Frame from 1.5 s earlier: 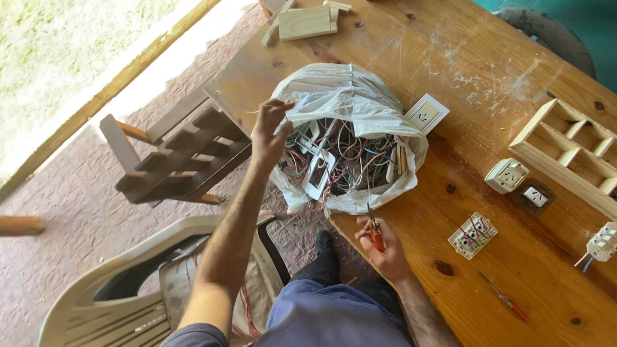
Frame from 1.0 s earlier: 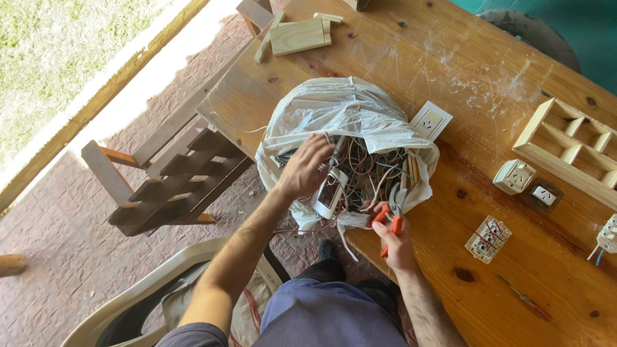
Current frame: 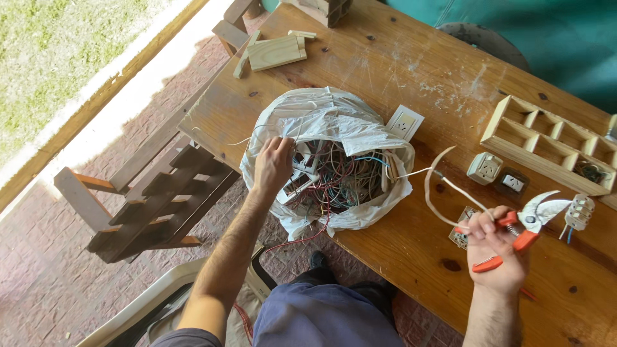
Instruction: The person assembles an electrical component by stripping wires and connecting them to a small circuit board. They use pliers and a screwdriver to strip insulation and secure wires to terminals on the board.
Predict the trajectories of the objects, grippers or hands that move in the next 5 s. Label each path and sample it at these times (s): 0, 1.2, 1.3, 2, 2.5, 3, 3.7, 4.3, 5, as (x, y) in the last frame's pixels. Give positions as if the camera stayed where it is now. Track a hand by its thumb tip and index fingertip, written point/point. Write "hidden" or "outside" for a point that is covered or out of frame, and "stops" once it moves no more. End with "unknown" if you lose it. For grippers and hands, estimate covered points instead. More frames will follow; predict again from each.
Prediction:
orange-handled cutting shears: (523, 228) (471, 257) (470, 256) (477, 288) (539, 296) outside (570, 293) (559, 289) (541, 278)
long white wire: (453, 187) (431, 219) (431, 218) (407, 224) (430, 232) (471, 251) (428, 243) (425, 233) (420, 229)
left hand: (292, 146)/(291, 143) (403, 229)/(408, 233) (397, 228)/(408, 235) (432, 269)/(435, 261) (486, 278)/(484, 274) (531, 292)/(528, 288) (469, 270)/(466, 264) (471, 260)/(476, 253) (463, 250)/(465, 248)
right hand: (491, 235)/(493, 216) (449, 265)/(449, 246) (448, 263)/(449, 245) (454, 293)/(453, 276) (519, 308)/(508, 277) (600, 325)/(582, 290) (558, 304)/(545, 279) (541, 293)/(536, 282) (526, 276)/(522, 269)

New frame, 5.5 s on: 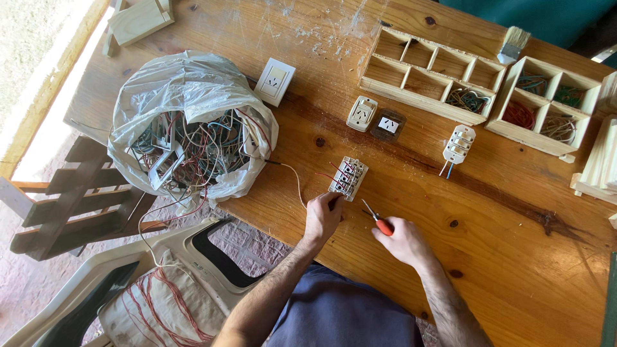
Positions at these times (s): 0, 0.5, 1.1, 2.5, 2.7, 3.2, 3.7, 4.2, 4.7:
orange-handled cutting shears: (380, 221) (370, 210) (371, 216) (366, 225) (366, 224) (365, 224) (366, 226) (361, 230) (366, 225)
long white wire: (299, 187) (299, 186) (301, 184) (302, 188) (300, 190) (306, 193) (299, 193) stops
left hand: (342, 199)/(343, 197) (341, 198)/(344, 195) (345, 203)/(346, 198) (347, 213)/(350, 212) (350, 213)/(349, 209) (349, 209)/(351, 210) (352, 220)/(350, 216) (344, 216)/(347, 215) (350, 221)/(351, 224)
right hand: (373, 230)/(380, 232) (366, 220)/(375, 227) (366, 227)/(375, 232) (359, 238)/(361, 234) (361, 237)/(362, 230) (365, 235)/(364, 229) (365, 240)/(367, 230) (358, 243)/(366, 244) (366, 225)/(369, 211)

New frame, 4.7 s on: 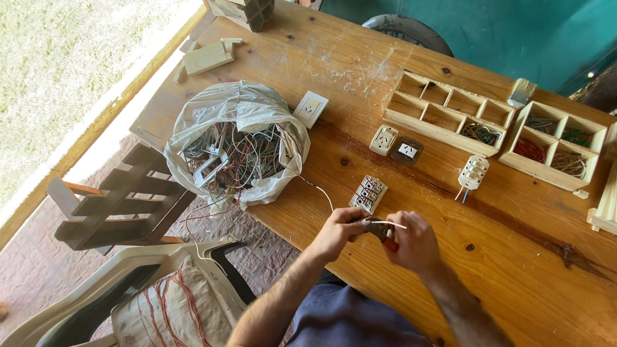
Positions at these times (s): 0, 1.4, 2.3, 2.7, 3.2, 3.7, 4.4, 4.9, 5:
orange-handled cutting shears: (385, 234) (373, 233) (373, 229) (373, 228) (373, 220) (370, 222) (374, 216) stops
long white wire: (328, 198) (316, 189) (304, 186) (301, 183) (304, 180) (302, 175) (305, 174) (306, 181) (303, 181)
left hand: (370, 223)/(371, 226) (358, 219)/(364, 221) (356, 215)/(361, 218) (356, 214)/(360, 218) (354, 211)/(360, 214) (353, 209)/(359, 211) (356, 204)/(362, 207) (361, 207)/(357, 215) (360, 208)/(352, 215)
right hand: (384, 234)/(388, 220) (376, 247)/(373, 225) (376, 241)/(372, 219) (377, 239)/(374, 220) (376, 234)/(376, 217) (374, 232)/(371, 211) (373, 229)/(376, 209) (376, 224)/(372, 204) (377, 222)/(372, 206)

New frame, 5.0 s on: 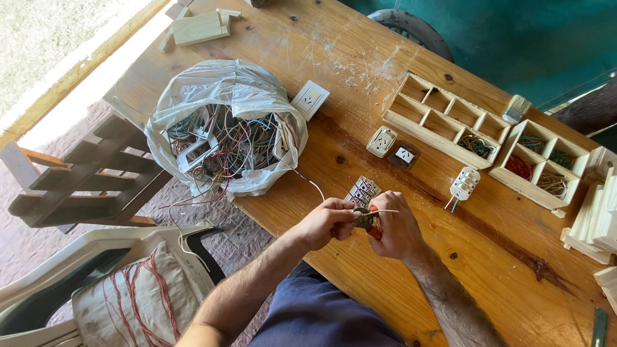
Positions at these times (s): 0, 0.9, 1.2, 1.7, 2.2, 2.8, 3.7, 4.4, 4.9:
orange-handled cutting shears: (371, 223) (368, 222) (385, 205) (403, 220) (414, 225) (408, 233) (403, 243) (400, 250) (388, 250)
long white wire: (319, 190) (311, 196) (318, 190) (335, 175) (352, 191) stops
short white wire piece: hidden hidden (344, 260) (344, 260) (344, 260) (359, 246) (386, 219) (370, 223) (375, 230)
left hand: (359, 214)/(350, 221) (356, 219)/(348, 223) (358, 209)/(356, 217) (345, 200)/(352, 194) (343, 258)/(347, 246) (360, 246)/(359, 242) (386, 220)/(386, 215) (367, 226)/(369, 222) (375, 233)/(375, 231)
right hand: (373, 228)/(370, 212) (376, 223)/(374, 214) (388, 221)/(390, 203) (403, 236)/(413, 216) (413, 243)/(425, 224) (406, 247)/(417, 231) (393, 246)/(397, 239) (387, 251)/(395, 253) (375, 256)/(386, 254)

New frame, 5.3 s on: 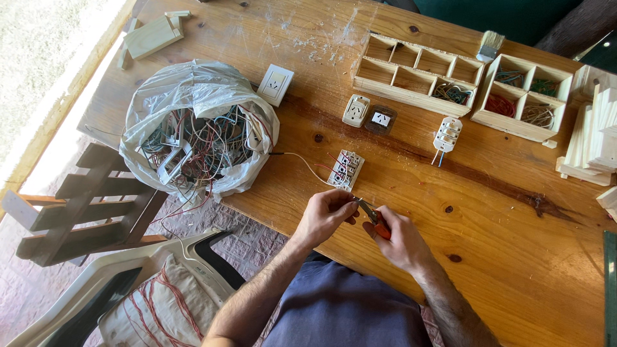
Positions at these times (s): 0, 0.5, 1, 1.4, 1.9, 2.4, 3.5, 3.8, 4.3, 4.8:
short white wire piece: (356, 201) (354, 201) (355, 204) (355, 206) (356, 209) (355, 211) (358, 217) (362, 208) (360, 215) (364, 208)
left hand: (358, 204)/(358, 202) (357, 207)/(358, 203) (356, 207)/(357, 205) (357, 209)/(359, 206) (359, 213)/(359, 217) (361, 215)/(362, 216) (362, 219)/(361, 227) (365, 216)/(364, 207) (364, 218)/(362, 226) (361, 209)/(362, 222)
right hand: (364, 227)/(373, 226) (365, 231)/(373, 229) (365, 232)/(371, 228) (370, 235)/(373, 230) (369, 235)/(373, 228) (375, 236)/(377, 229) (373, 236)/(373, 222) stops

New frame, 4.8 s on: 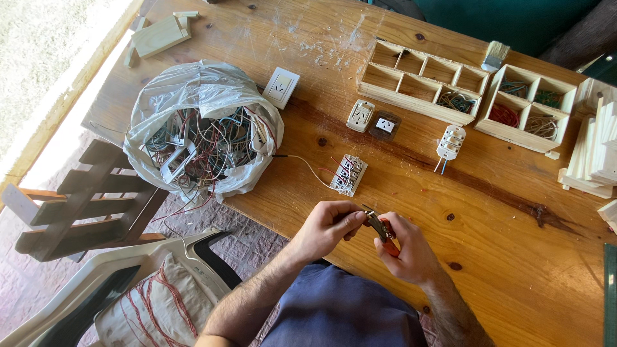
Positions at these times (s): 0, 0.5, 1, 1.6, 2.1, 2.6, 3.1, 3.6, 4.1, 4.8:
orange-handled cutting shears: (383, 232) (387, 235) (389, 238) (428, 220) (403, 222) (395, 226) (392, 230) (390, 234) (390, 235) (383, 232)
short white wire piece: (368, 213) (369, 213) (374, 214) (375, 219) (367, 211) (355, 190) (360, 197) (372, 196) (374, 199) (370, 203)
left hand: (364, 213)/(365, 227) (366, 215)/(370, 227) (369, 219)/(377, 226) (370, 222)/(386, 201) (363, 201)/(363, 202) (343, 182)/(348, 184) (354, 189)/(359, 190) (365, 188)/(370, 190) (369, 196)/(371, 194) (366, 201)/(369, 197)
right hand: (374, 237)/(375, 223) (376, 237)/(378, 237) (372, 243)/(374, 246) (404, 224)/(408, 226) (395, 234)/(391, 228) (388, 235)/(379, 228) (382, 243)/(374, 234) (380, 247)/(375, 237) (378, 250)/(375, 239) (381, 254)/(383, 238)

